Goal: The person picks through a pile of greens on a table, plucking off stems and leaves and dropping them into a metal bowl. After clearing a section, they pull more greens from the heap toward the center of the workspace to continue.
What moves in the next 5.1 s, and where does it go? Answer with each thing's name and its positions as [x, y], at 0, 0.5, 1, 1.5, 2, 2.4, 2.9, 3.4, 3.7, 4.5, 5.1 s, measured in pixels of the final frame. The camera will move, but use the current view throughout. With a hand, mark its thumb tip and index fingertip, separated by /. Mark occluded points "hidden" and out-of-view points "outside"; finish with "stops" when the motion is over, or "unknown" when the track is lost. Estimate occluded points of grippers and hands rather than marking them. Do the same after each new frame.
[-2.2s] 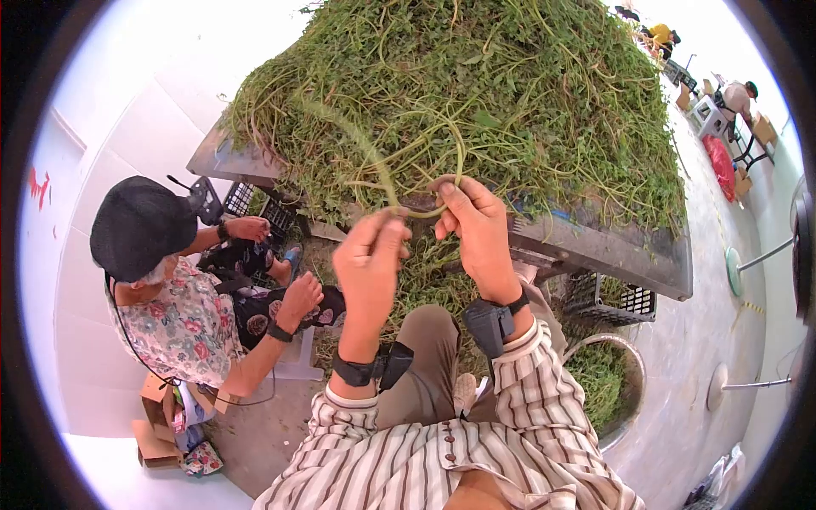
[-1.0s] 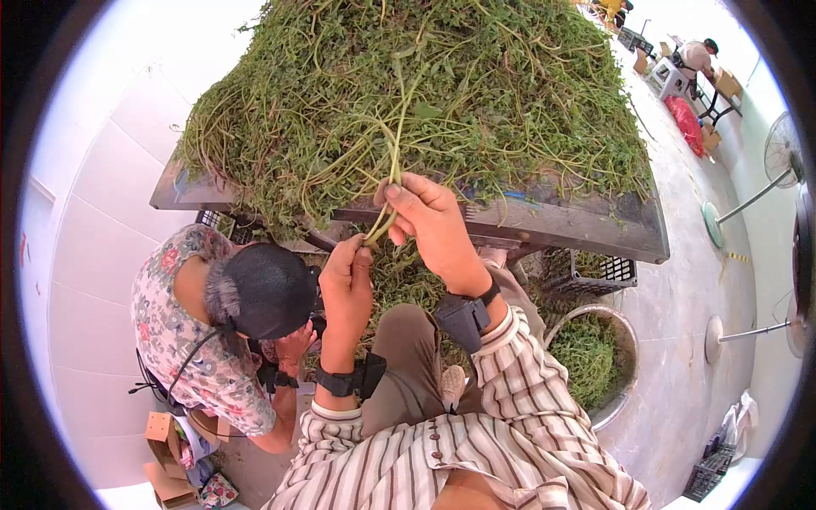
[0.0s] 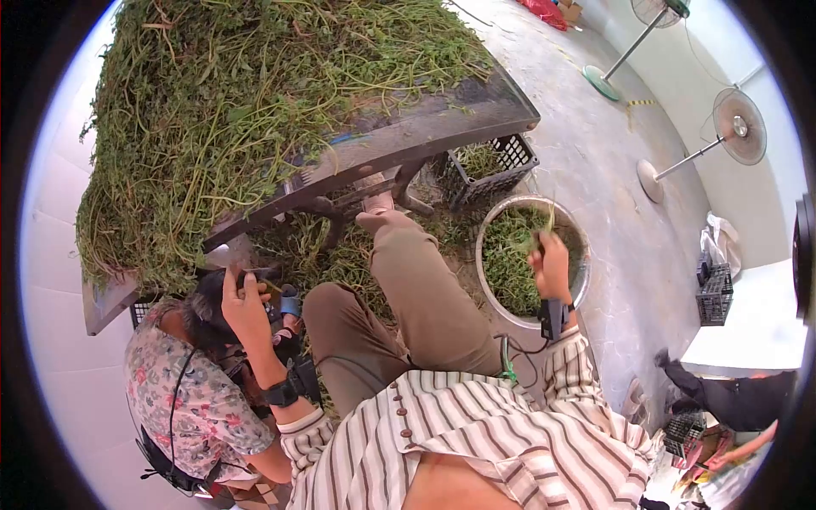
short bare green stem: hidden hidden hidden hidden hidden [234, 190] [251, 213] [197, 259] [170, 232] hidden hidden
long branched green stem: hidden hidden hidden hidden hidden hidden hidden hidden hidden [133, 140] [270, 131]
left hand: [246, 273]/[236, 259] [249, 288]/[235, 272] [268, 284]/[255, 262] [229, 244]/[220, 229] [226, 206]/[222, 194] [228, 211]/[225, 205] [247, 259]/[244, 256] [204, 285]/[211, 279] [177, 230]/[178, 226] [130, 161]/[139, 156] [231, 171]/[233, 162]
right hand: [544, 231]/[536, 232] [534, 166]/[527, 170] [240, 306]/[229, 317] [292, 122]/[275, 135] [271, 146]/[259, 160] [232, 180]/[233, 197] [258, 149]/[256, 160] [260, 143]/[256, 158] [266, 151]/[275, 128] [254, 159]/[258, 161] [257, 129]/[246, 135]

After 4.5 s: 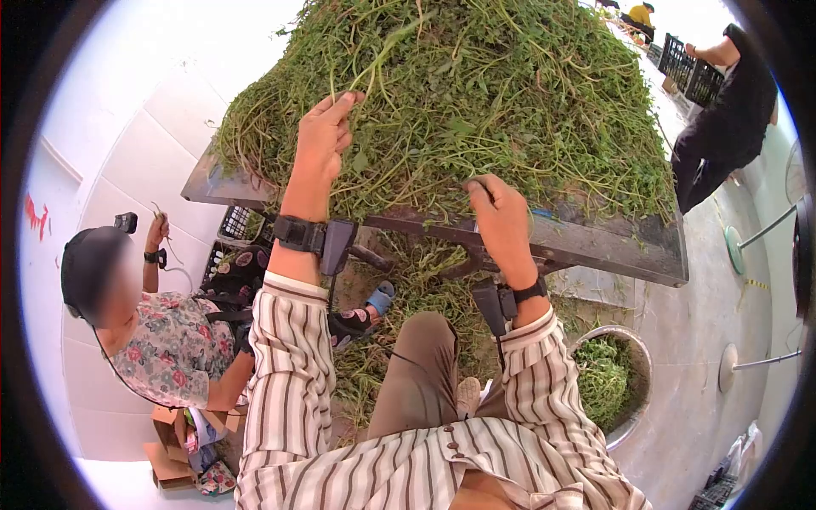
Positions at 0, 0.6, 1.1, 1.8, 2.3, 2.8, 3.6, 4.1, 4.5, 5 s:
long branched green stem: [363, 76] [510, 175] [535, 165] [343, 203] [386, 235] [393, 239] [385, 272] [353, 302] [361, 285] [380, 267]
left hand: [349, 94]/[360, 95] [458, 184]/[459, 175] [423, 200]/[438, 200] [335, 171]/[357, 175] [395, 245]/[397, 260] [397, 249]/[403, 261] [381, 289]/[384, 303] [349, 317]/[356, 331] [360, 298]/[373, 299] [383, 287]/[398, 277]
right hand: [476, 185]/[474, 187] [504, 167]/[485, 161] [557, 167]/[539, 154] [434, 221]/[419, 247] [407, 233]/[394, 230] [417, 227]/[408, 219] [421, 221]/[421, 219] [518, 201]/[510, 201] [633, 380]/[638, 370] [414, 334]/[411, 308]

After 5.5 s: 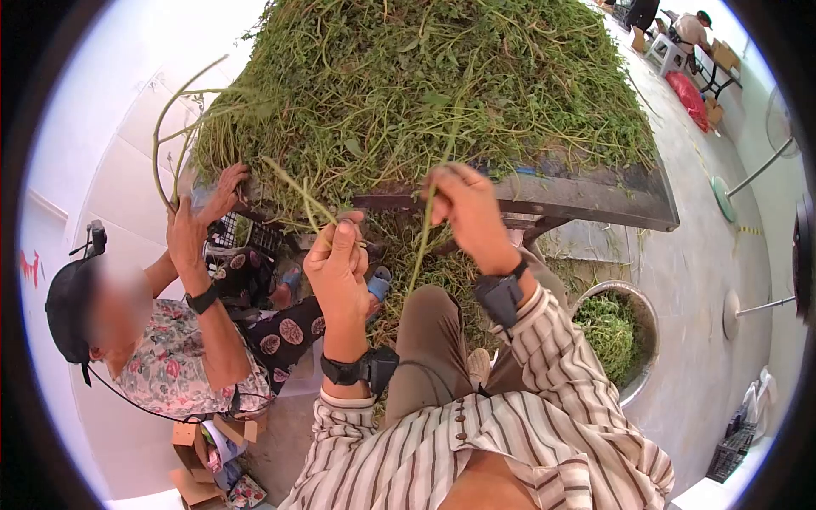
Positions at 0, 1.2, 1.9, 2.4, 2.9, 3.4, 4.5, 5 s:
long branched green stem: [430, 210] [486, 174] [472, 172] [464, 170] [486, 164] [459, 168] [455, 187] [447, 176]
small leafy sprig: hidden hidden [390, 135] [440, 156] [494, 118] [410, 138] [657, 249] hidden
left hand: [341, 223]/[354, 215] [386, 167]/[380, 161] [385, 145]/[393, 147] [437, 191]/[436, 177] [439, 164]/[443, 159] [429, 156]/[438, 165] [623, 271]/[630, 233] [419, 169]/[420, 169]
right hand: [437, 171]/[428, 182] [480, 153]/[468, 154] [449, 163]/[442, 168] [442, 167]/[431, 173] [475, 148]/[463, 164] [436, 169]/[437, 189] [438, 177]/[431, 191] [441, 167]/[425, 179]

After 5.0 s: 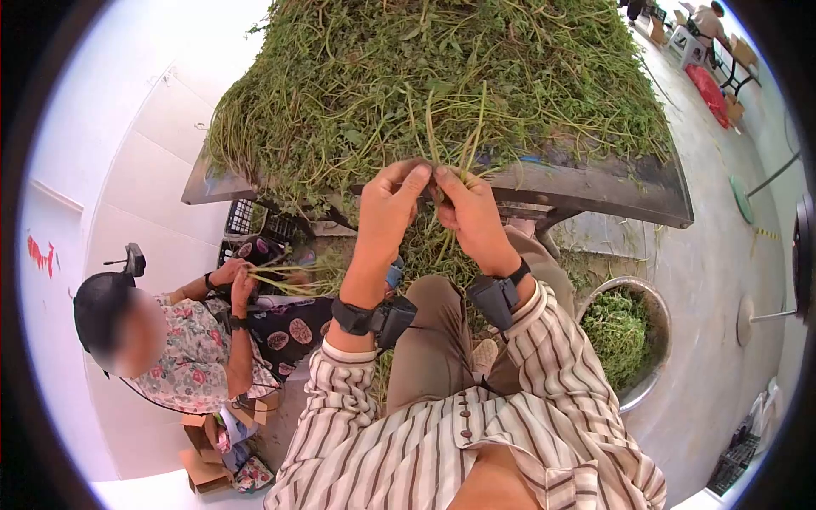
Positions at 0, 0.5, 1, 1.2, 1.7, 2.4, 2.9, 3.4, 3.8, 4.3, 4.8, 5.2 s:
long branched green stem: [453, 176] [480, 174] [455, 169] [473, 162] [485, 166] [495, 162] [751, 302] hidden hidden hidden hidden hidden
thin green sprig: hidden hidden hidden hidden hidden hidden hidden hidden hidden hidden [348, 126] [350, 224]
left hand: [423, 169]/[425, 168] [330, 169]/[339, 170] [431, 189]/[427, 206] [367, 160]/[357, 152] [352, 141]/[331, 122] [429, 157]/[422, 139] [423, 153]/[418, 134] [420, 161]/[419, 138] [423, 156]/[424, 139] [358, 140]/[353, 131] [347, 125]/[344, 124] [360, 228]/[344, 221]
right hand: [446, 166]/[430, 179] [478, 152]/[466, 162] [443, 165]/[436, 173] [467, 155]/[459, 167] [467, 157]/[461, 175] [487, 152]/[472, 159] [762, 290]/[747, 280] [703, 216]/[705, 210] [581, 176]/[568, 150] [402, 179]/[388, 185] [449, 147]/[433, 154] [458, 145]/[441, 149]

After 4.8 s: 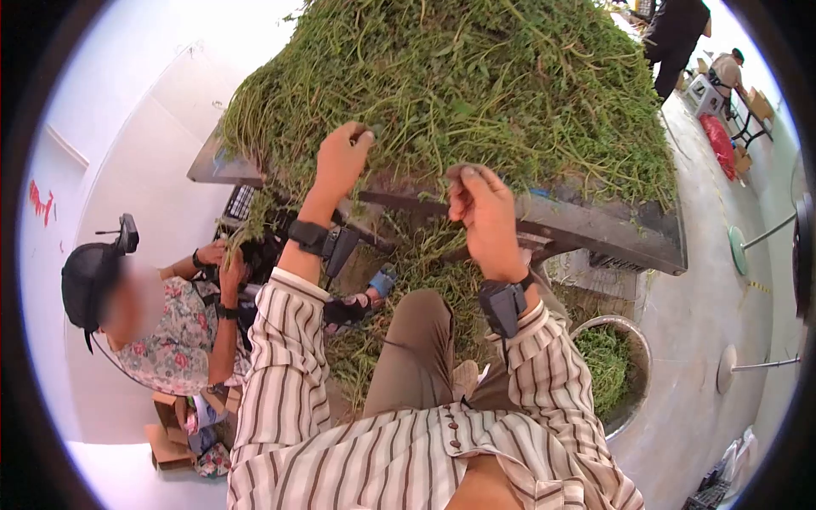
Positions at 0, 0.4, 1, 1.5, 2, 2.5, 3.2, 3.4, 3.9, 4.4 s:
thin green sprig: [370, 133] [354, 230] [367, 234] [379, 233] [376, 238] [422, 237] [453, 216] [453, 212] hidden hidden
slender green stalk: hidden hidden hidden hidden hidden hidden [387, 165] [369, 148] [446, 180] [408, 198]
left hand: [369, 132]/[365, 130] [364, 235]/[348, 225] [365, 232]/[371, 238] [371, 223]/[380, 233] [364, 218]/[372, 229] [308, 222]/[315, 225] [389, 170]/[379, 171] [365, 147]/[371, 157] [428, 205]/[429, 213] [409, 184]/[413, 190]
right hand: [468, 171]/[452, 175] [477, 170]/[460, 171] [470, 172]/[455, 174] [393, 244]/[402, 241] [384, 247]/[397, 253] [415, 217]/[410, 238] [456, 184]/[441, 193] [454, 186]/[441, 193] [446, 184]/[430, 189] [405, 225]/[416, 236]

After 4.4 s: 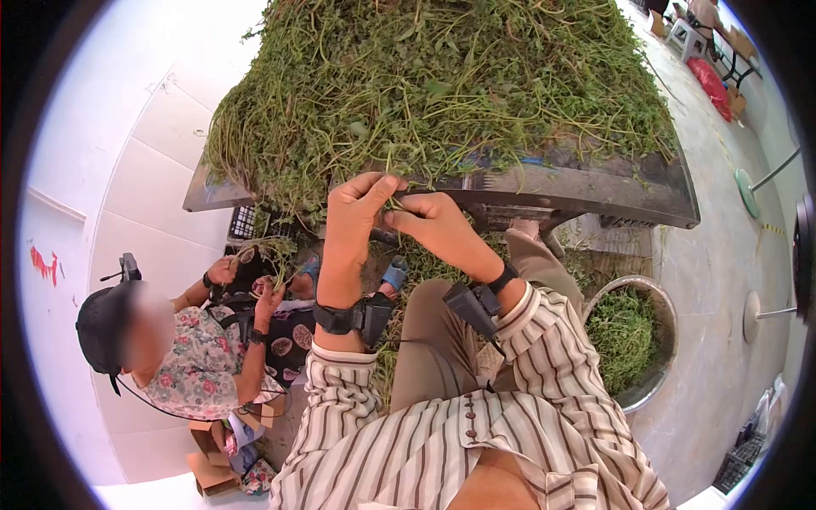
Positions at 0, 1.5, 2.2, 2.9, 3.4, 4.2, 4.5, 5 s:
slender green stalk: [391, 191] [421, 181] [417, 184] [421, 179] [432, 173] [427, 177] [420, 181] [411, 196]
leafy green shoot: hidden hidden [317, 195] [354, 119] [367, 123] [409, 150] [395, 150] [385, 158]
left hand: [388, 176]/[395, 182] [341, 183]/[335, 188] [315, 190]/[313, 179] [336, 130]/[344, 136] [364, 147]/[368, 147] [394, 176]/[408, 186] [393, 163]/[410, 165] [333, 153]/[342, 157]
right hand: [392, 219]/[406, 228] [423, 181]/[411, 191] [417, 184]/[408, 195] [421, 183]/[410, 193] [428, 174]/[419, 181] [417, 176]/[413, 190] [410, 185]/[406, 201] [408, 199]/[412, 215]

